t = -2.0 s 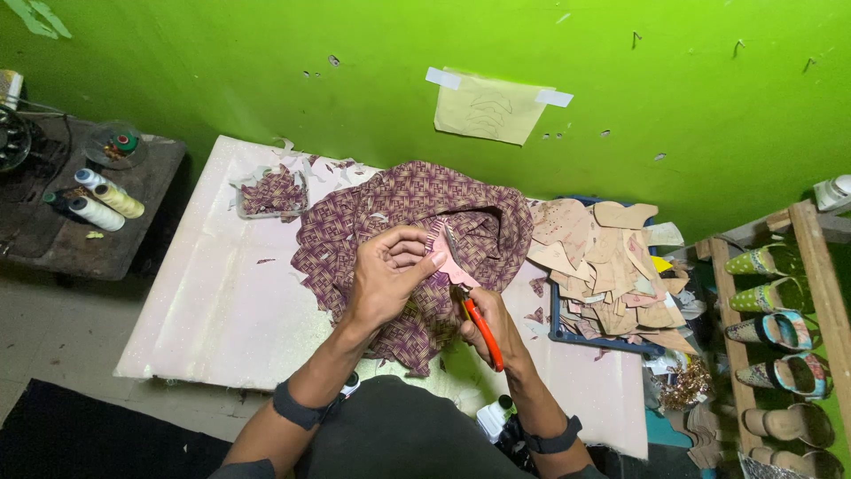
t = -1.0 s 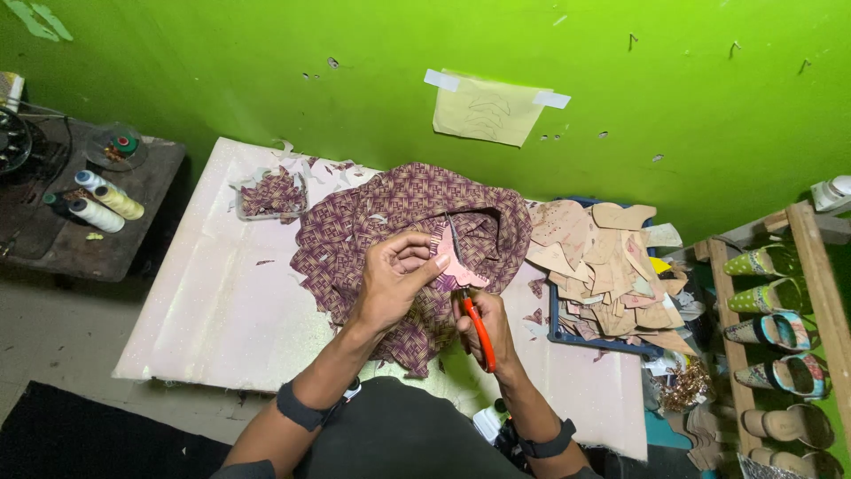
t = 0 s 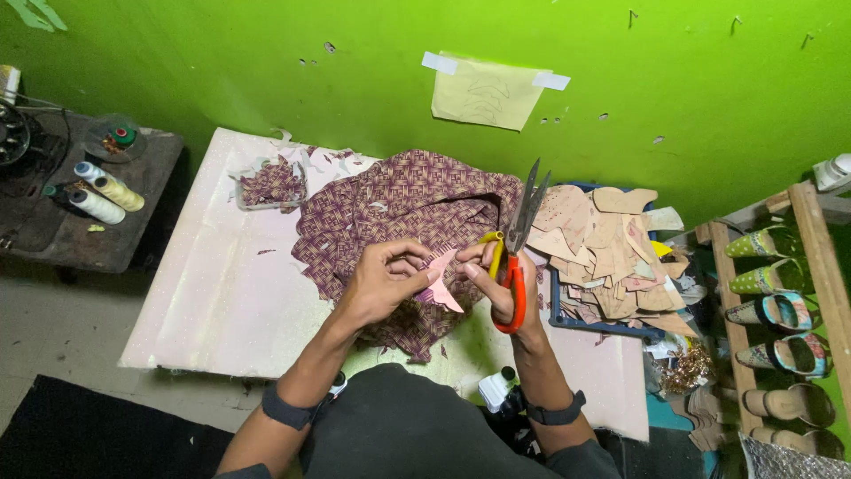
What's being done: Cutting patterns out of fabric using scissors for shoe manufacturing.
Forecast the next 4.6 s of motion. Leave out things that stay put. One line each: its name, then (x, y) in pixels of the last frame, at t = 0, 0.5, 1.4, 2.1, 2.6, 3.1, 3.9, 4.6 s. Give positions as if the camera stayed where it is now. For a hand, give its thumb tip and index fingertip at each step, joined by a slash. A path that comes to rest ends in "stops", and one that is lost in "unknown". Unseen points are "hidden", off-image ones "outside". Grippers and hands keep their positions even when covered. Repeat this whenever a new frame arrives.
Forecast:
orange-handled scissors: (513, 250) (479, 261) (488, 251) (454, 292) (453, 286) (456, 290) stops
pink pattern template: (439, 283) (426, 259) (421, 242) (404, 224) (405, 223) (404, 221) (412, 226) (418, 228)
small purple patterned fabric piece: (431, 277) (414, 248) (420, 229) (398, 211) (399, 210) (399, 207) (407, 211) (413, 214)
left hand: (434, 272)/(432, 258) (426, 260)/(425, 234) (439, 258)/(440, 249) (425, 238)/(425, 226) (424, 238)/(427, 227) (425, 236)/(425, 228) (428, 245)/(427, 236) (434, 249)/(433, 240)
right hand: (471, 267)/(486, 263) (445, 277)/(459, 267) (448, 262)/(469, 260) (450, 311)/(447, 305) (449, 308)/(447, 306) (449, 306)/(453, 310) (455, 314)/(456, 310) (455, 313)/(453, 313)

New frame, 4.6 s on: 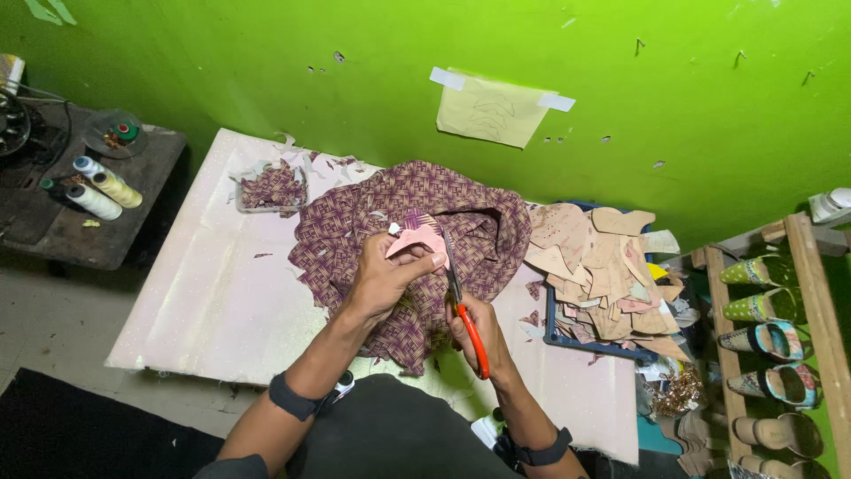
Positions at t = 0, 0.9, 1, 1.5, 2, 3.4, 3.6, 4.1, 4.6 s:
orange-handled scissors: (459, 302) (470, 281) (461, 275) (461, 295) (485, 272) (484, 264) (484, 266) (460, 304) (446, 307)
pink pattern template: (422, 238) (425, 256) (420, 252) (340, 209) (425, 272) (426, 262) (425, 260) (402, 237) (408, 240)
small purple patterned fabric piece: (418, 224) (429, 240) (424, 237) (343, 196) (435, 262) (437, 252) (434, 248) (406, 221) (412, 224)
left hand: (436, 259)/(436, 250) (434, 282)/(432, 268) (432, 281)/(433, 268) (363, 226)/(355, 211) (431, 291)/(430, 280) (431, 265)/(426, 252) (427, 262)/(419, 248) (403, 240)/(393, 230) (406, 242)/(397, 236)
right hand: (455, 323)/(452, 323) (444, 292)/(451, 277) (436, 286)/(449, 275) (440, 310)/(461, 302) (442, 284)/(466, 275) (442, 275)/(463, 272) (444, 275)/(463, 274) (450, 314)/(449, 319) (445, 314)/(436, 327)

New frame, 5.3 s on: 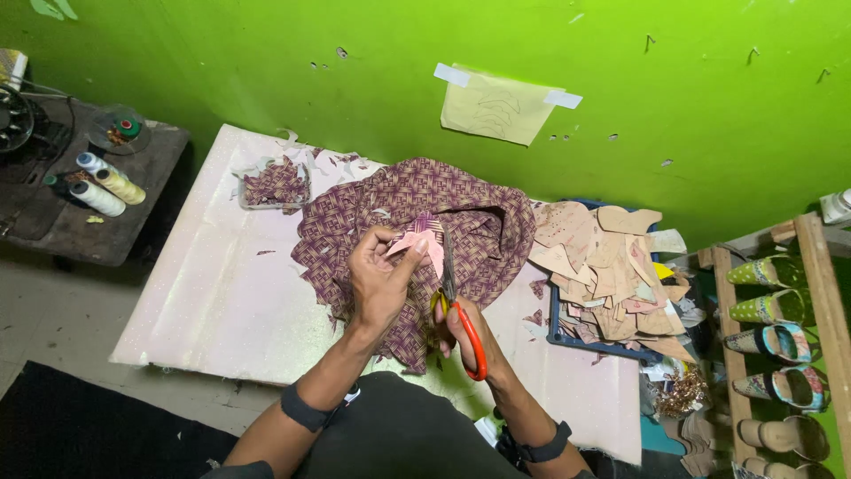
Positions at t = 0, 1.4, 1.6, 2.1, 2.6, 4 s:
pink pattern template: (422, 242) (421, 246) (419, 244) (430, 252) (421, 249) (415, 273)
small purple patterned fabric piece: (425, 226) (422, 231) (422, 230) (431, 236) (426, 235) (415, 260)
left hand: (420, 245)/(408, 240) (421, 248)/(411, 236) (419, 244)/(412, 231) (431, 255)/(424, 240) (420, 249)/(415, 233) (417, 271)/(401, 221)
right hand: (456, 310)/(441, 324) (446, 315)/(449, 328) (453, 320)/(447, 325) (456, 317)/(445, 325) (462, 322)/(454, 327) (465, 342)/(463, 336)

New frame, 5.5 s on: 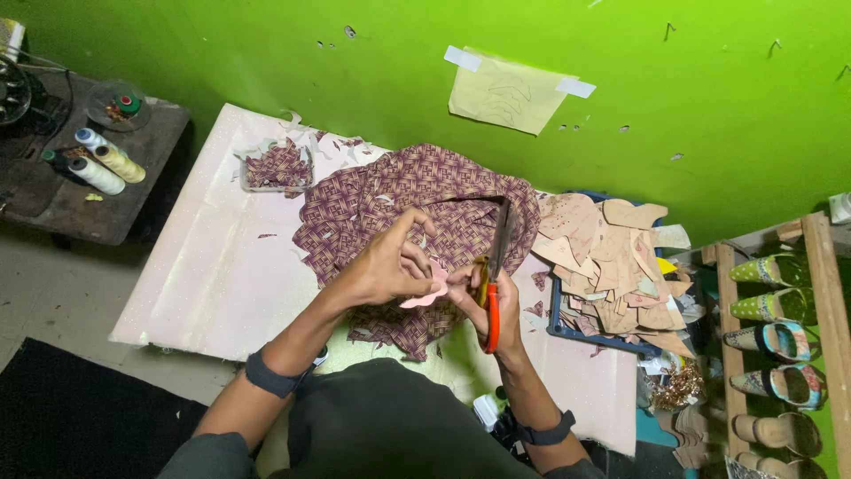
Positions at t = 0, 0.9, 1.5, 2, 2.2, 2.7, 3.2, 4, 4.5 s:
orange-handled scissors: (493, 277) (463, 296) (452, 304) (459, 312) (468, 317) (463, 319) (383, 256) (293, 201) (352, 225)
pink pattern template: (432, 287) (427, 264) (424, 269) (425, 284) (423, 313) (418, 328) (332, 273) (257, 220) (314, 241)
small purple patterned fabric piece: (432, 275) (426, 255) (422, 260) (424, 276) (423, 304) (416, 318) (302, 255) (237, 150) hidden
left hand: (437, 284)/(428, 232) (425, 253)/(427, 248) (425, 256)/(425, 256) (427, 272)/(425, 269) (427, 298)/(422, 295) (418, 312)/(420, 305) (292, 243)/(292, 241) (233, 142)/(236, 143) (279, 226)/(287, 230)
right hand: (454, 291)/(475, 285) (448, 314)/(458, 307) (446, 320)/(452, 325) (438, 327)/(448, 332) (432, 330)/(452, 321) (431, 322)/(450, 321) (345, 268)/(361, 264) (268, 218)/(279, 213) (326, 235)/(337, 235)

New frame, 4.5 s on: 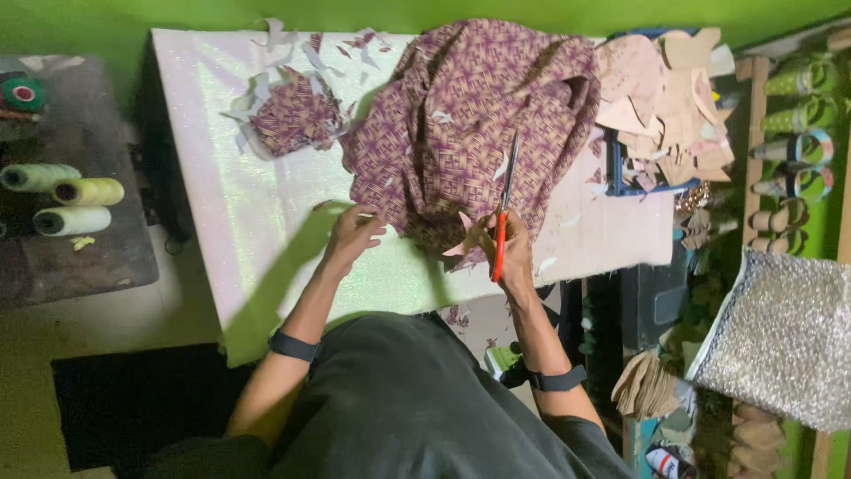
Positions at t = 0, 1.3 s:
orange-handled scissors: (503, 210) (601, 236)
pink pattern template: (464, 241) (588, 257)
left hand: (380, 217)/(379, 211) (459, 253)/(442, 250)
right hand: (475, 230)/(490, 227) (593, 255)/(596, 250)

